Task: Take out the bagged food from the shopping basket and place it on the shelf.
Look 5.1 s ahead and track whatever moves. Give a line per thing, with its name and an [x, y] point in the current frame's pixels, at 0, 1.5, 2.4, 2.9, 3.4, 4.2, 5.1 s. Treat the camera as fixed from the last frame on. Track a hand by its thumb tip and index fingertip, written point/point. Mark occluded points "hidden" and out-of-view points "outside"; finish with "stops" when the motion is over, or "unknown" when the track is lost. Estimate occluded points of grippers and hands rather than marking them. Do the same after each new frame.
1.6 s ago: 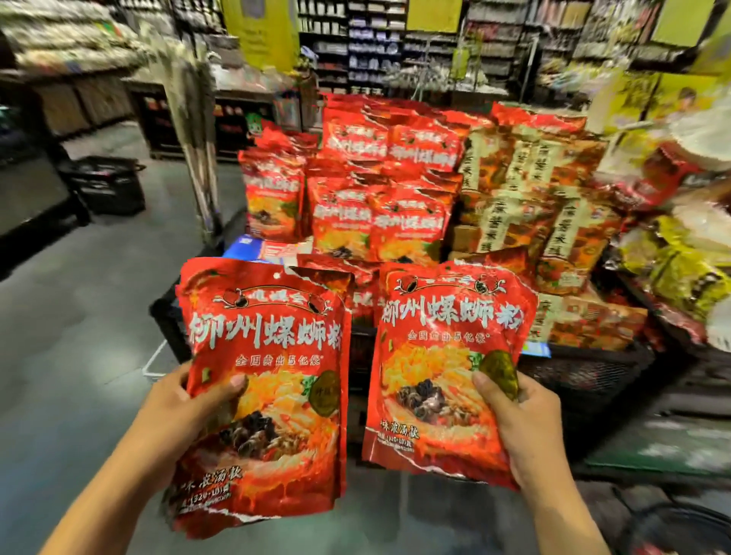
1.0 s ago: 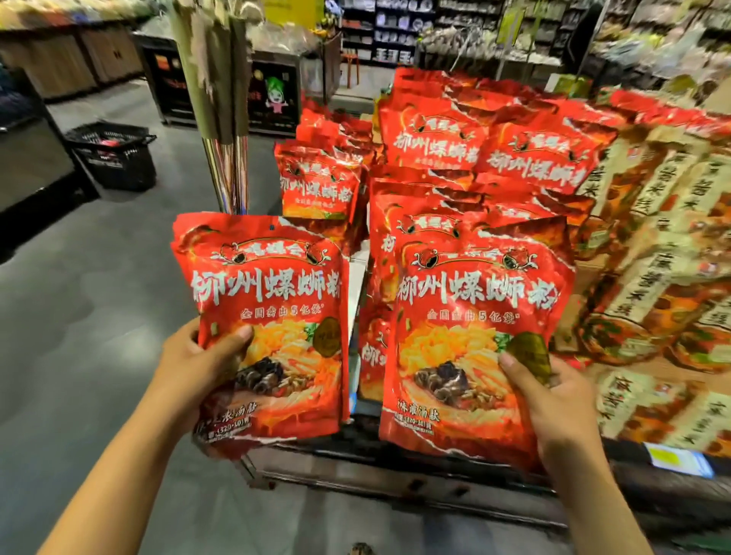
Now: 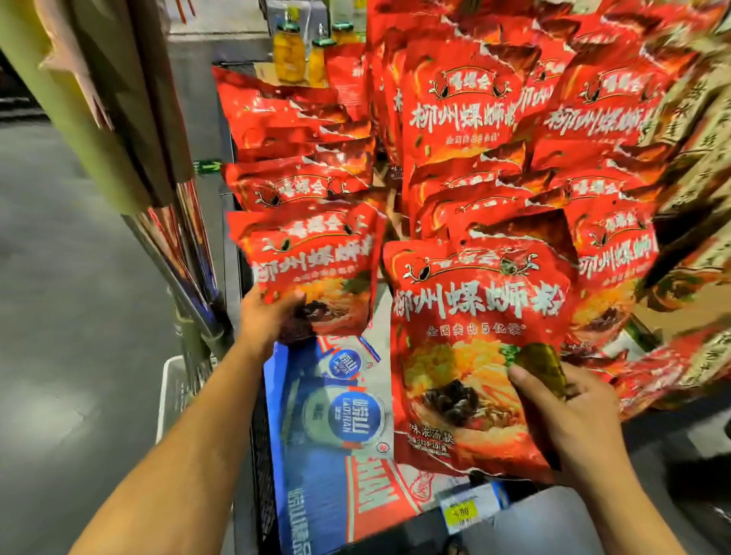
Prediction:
red snail noodle bags: [313, 270] [311, 236] stops
red snail noodle bags: [480, 349] [424, 335] [341, 305] [368, 310] stops
left hand: [300, 300]/[292, 284] [358, 321]/[353, 307] [314, 342]/[292, 334] [465, 395]/[427, 352] outside outside outside
right hand: [505, 370]/[521, 394] [470, 354]/[464, 351] [376, 318]/[398, 297] [531, 379]/[552, 332] outside outside outside

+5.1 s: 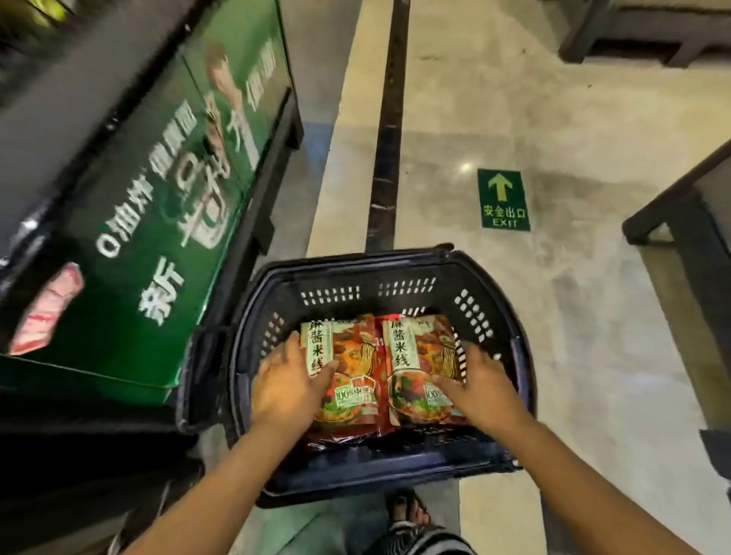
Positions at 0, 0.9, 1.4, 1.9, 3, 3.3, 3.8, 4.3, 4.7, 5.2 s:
brown sesame rice noodle bags: [343, 372] [341, 375] [347, 371] [317, 358] hidden hidden hidden hidden hidden hidden
brown sesame rice noodle bags: [421, 368] [427, 369] [424, 365] [431, 339] hidden hidden hidden hidden hidden hidden
left hand: [334, 355]/[289, 327] [356, 344]/[299, 330] [359, 344]/[323, 338] [334, 339]/[324, 324] unknown
right hand: [427, 375]/[457, 346] [399, 358]/[431, 351] [401, 355]/[408, 356] [418, 333]/[424, 322] unknown

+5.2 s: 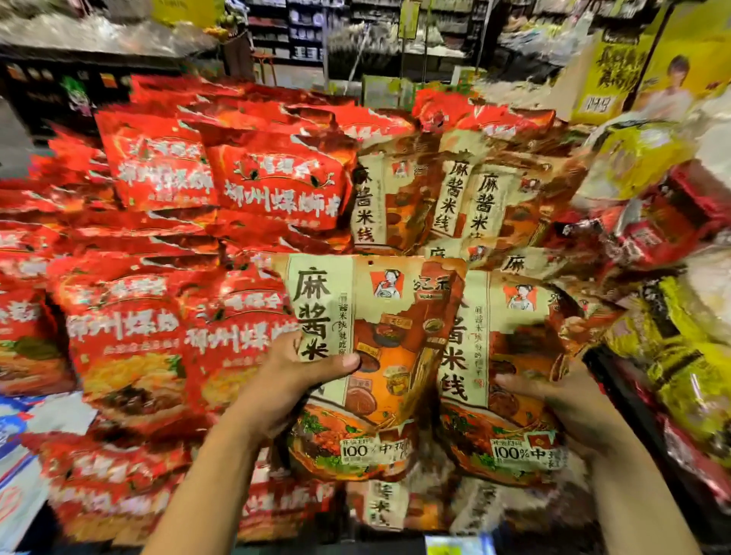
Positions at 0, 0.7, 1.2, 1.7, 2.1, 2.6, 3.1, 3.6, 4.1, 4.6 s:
brown sesame rice noodle bags: [363, 366] [414, 365] [426, 370] [426, 367] [416, 361] [423, 371] [411, 354] [410, 362] [417, 357] [416, 373]
brown sesame rice noodle bags: [508, 375] [538, 355] [552, 367] [548, 368] [537, 368] [556, 375] [561, 376] [549, 373] stops
left hand: [364, 377]/[350, 357] [425, 354]/[403, 338] [436, 322]/[423, 313] [438, 305]/[424, 307] [428, 270]/[413, 248] [438, 329]/[418, 299] [418, 296]/[405, 290] [439, 296]/[425, 298] [435, 292]/[434, 290] [445, 274]/[436, 257]
right hand: [495, 390]/[487, 348] [576, 340]/[575, 326] [561, 325]/[566, 316] [533, 329]/[557, 335] [529, 285]/[530, 258] [543, 302]/[551, 313] [559, 332]/[542, 305] [551, 311]/[553, 305] [546, 298]/[552, 303] [543, 288]/[540, 281]

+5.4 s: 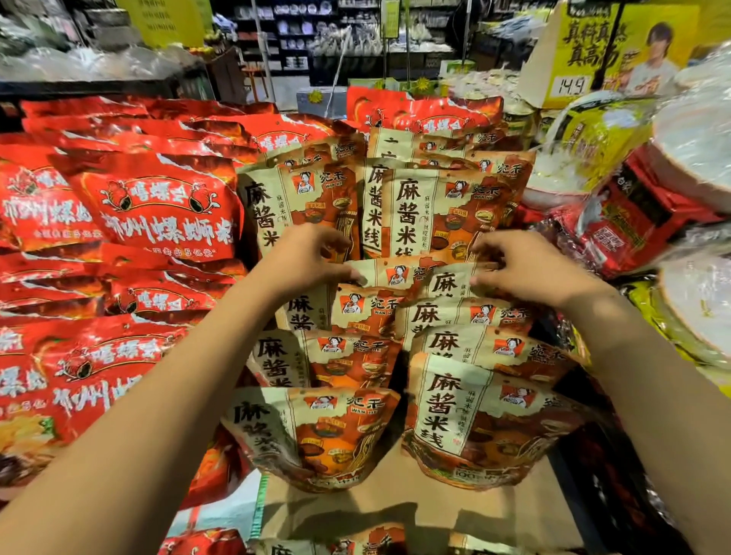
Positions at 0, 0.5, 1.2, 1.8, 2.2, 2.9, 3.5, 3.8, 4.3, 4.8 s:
left hand: [361, 274]/[352, 248] [326, 276]/[324, 275] [401, 314]/[373, 271] outside outside outside outside outside outside outside
right hand: [468, 282]/[465, 260] [459, 275]/[474, 286] [577, 369]/[618, 353] unknown

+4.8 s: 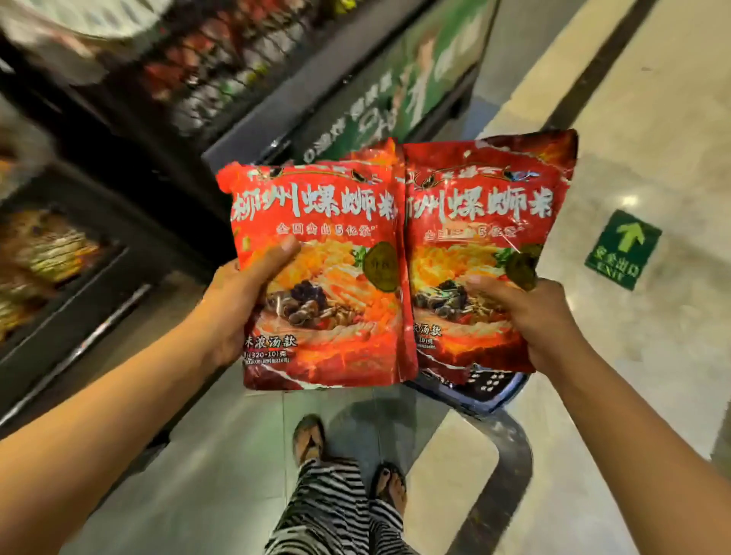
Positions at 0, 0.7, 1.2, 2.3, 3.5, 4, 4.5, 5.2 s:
red snail noodle bags: [323, 275] outside hidden hidden hidden hidden hidden hidden
red snail noodle bags: [480, 261] outside hidden hidden hidden hidden hidden hidden

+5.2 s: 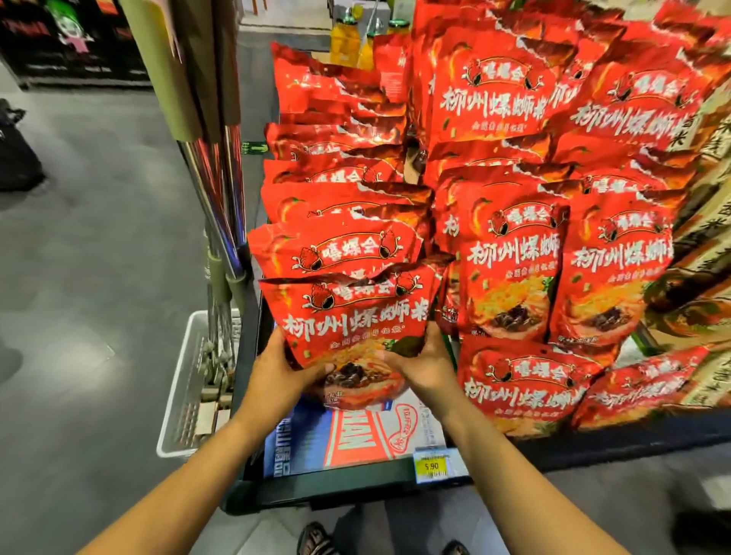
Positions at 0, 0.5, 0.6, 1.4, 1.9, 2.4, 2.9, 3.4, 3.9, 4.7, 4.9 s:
left hand: [329, 369]/[307, 328] [393, 428]/[330, 407] [470, 447]/[393, 386] outside outside outside outside outside outside outside/[729, 525] outside/[726, 520]
right hand: [378, 355]/[406, 322] [442, 396]/[469, 350] [494, 420]/[524, 368] outside outside outside outside outside outside outside outside

